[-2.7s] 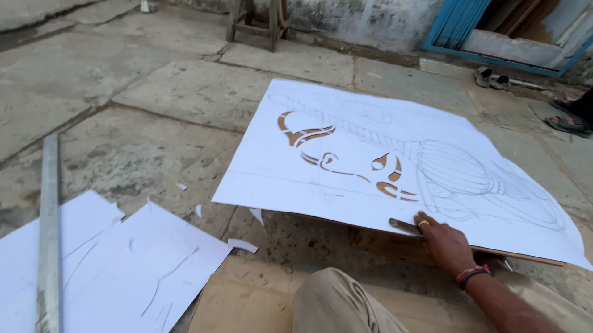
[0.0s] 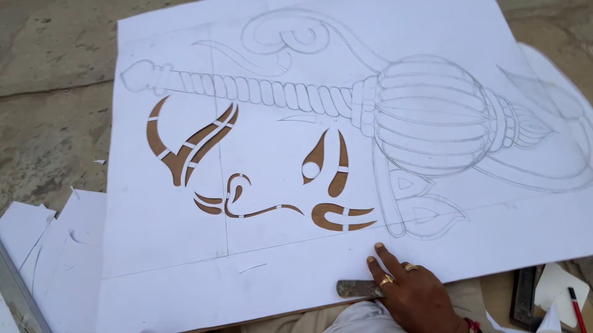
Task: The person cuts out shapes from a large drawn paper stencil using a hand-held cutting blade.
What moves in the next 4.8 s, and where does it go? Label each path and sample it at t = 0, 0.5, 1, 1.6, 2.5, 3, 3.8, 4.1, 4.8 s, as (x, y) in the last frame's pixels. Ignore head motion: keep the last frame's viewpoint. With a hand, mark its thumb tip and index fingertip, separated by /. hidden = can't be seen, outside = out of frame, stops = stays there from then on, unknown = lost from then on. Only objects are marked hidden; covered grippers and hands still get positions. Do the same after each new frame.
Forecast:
cutting blade with red taped handle: (358, 289) (476, 224) (439, 176) (415, 165) (407, 149) (401, 156) (395, 157) (390, 160) (374, 155)
right hand: (384, 285)/(372, 257) (471, 217)/(431, 224) (414, 179)/(409, 176) (393, 168)/(391, 166) (390, 152)/(388, 155) (384, 161)/(380, 163) (380, 164)/(376, 164) (374, 168)/(373, 168) (370, 167)/(379, 178)

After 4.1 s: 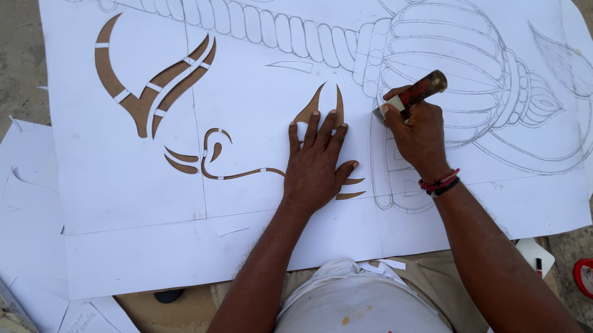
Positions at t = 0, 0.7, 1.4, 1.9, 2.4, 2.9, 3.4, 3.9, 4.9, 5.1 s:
cutting blade with red taped handle: (410, 95) (389, 80) (416, 84) (395, 82) (401, 78) (428, 81) (426, 80) (427, 83) (420, 78) (418, 78)
left hand: (356, 164)/(342, 125) (365, 176)/(345, 121) (367, 179)/(346, 122) stops
right hand: (387, 104)/(385, 101) (380, 97)/(388, 110) (392, 96)/(386, 97) (387, 96)/(386, 104) (391, 96)/(395, 110) (403, 91)/(397, 92) (401, 89)/(397, 88) stops

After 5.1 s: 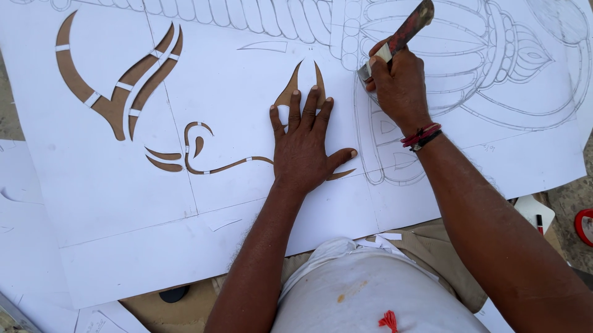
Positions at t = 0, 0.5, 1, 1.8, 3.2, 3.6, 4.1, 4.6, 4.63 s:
cutting blade with red taped handle: (397, 43) (397, 49) (417, 47) (409, 44) (417, 50) (401, 46) (380, 48) (376, 44) (379, 41)

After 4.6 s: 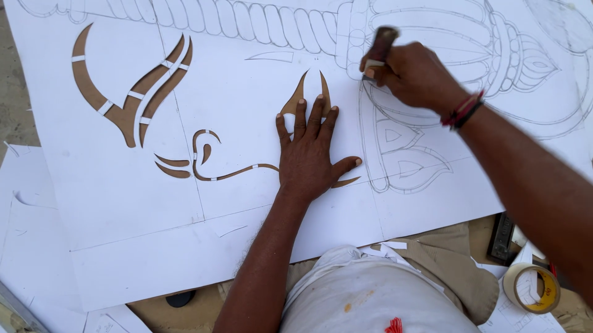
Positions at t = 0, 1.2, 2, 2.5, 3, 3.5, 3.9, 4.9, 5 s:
cutting blade with red taped handle: (379, 52) (399, 52) (418, 83) (410, 76) (408, 78) (399, 69) (401, 74) (399, 90) (400, 91)
right hand: (377, 72)/(373, 72) (378, 67)/(373, 70) (388, 91)/(384, 89) (381, 86)/(376, 87) (380, 87)/(375, 87) (377, 84)/(372, 86) (378, 88)/(372, 90) (377, 104)/(373, 106) (378, 105)/(373, 108)

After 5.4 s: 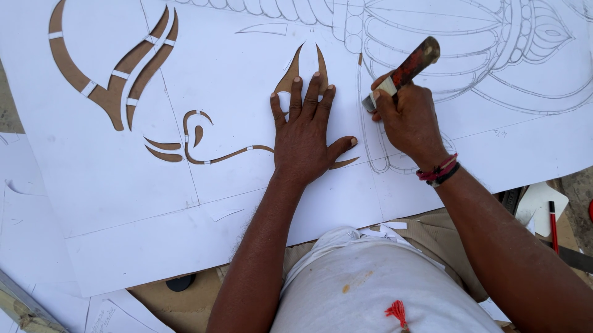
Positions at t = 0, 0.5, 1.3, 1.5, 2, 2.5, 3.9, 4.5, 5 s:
cutting blade with red taped handle: (402, 75) (424, 47) (400, 37) (397, 40) (399, 55) (397, 69) (376, 90) (406, 89) (402, 43)
right hand: (379, 90)/(375, 92) (389, 63)/(383, 65) (375, 54)/(372, 58) (375, 57)/(371, 60) (376, 73)/(371, 76) (374, 85)/(370, 88) (367, 103)/(360, 97) (384, 98)/(376, 92) (375, 56)/(369, 58)

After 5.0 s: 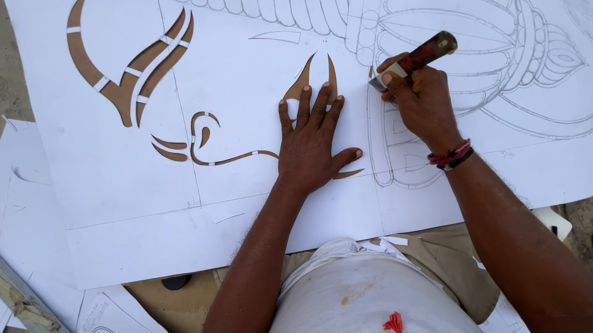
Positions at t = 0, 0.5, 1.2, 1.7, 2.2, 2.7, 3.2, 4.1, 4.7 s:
cutting blade with red taped handle: (413, 61) (411, 59) (403, 42) (422, 60) (417, 95) (415, 115) (440, 119) (456, 135) outside
large white paper stencil with drawing: (312, 85) (312, 85) (312, 85) (312, 85) (312, 85) (312, 85) (312, 85) (312, 85) (333, 80)
left hand: (362, 155)/(340, 99) (363, 154)/(340, 99) (363, 151)/(342, 96) (363, 154)/(342, 98) (357, 111)/(373, 87) (347, 111)/(374, 97) (343, 116)/(369, 102) (328, 77)/(323, 47) (326, 230)/(330, 193)
right hand: (386, 72)/(380, 74) (384, 72)/(378, 73) (387, 66)/(388, 72) (393, 78)/(386, 83) (387, 100)/(381, 97) (388, 113)/(384, 108) (407, 118)/(400, 112) (423, 133)/(417, 126) outside

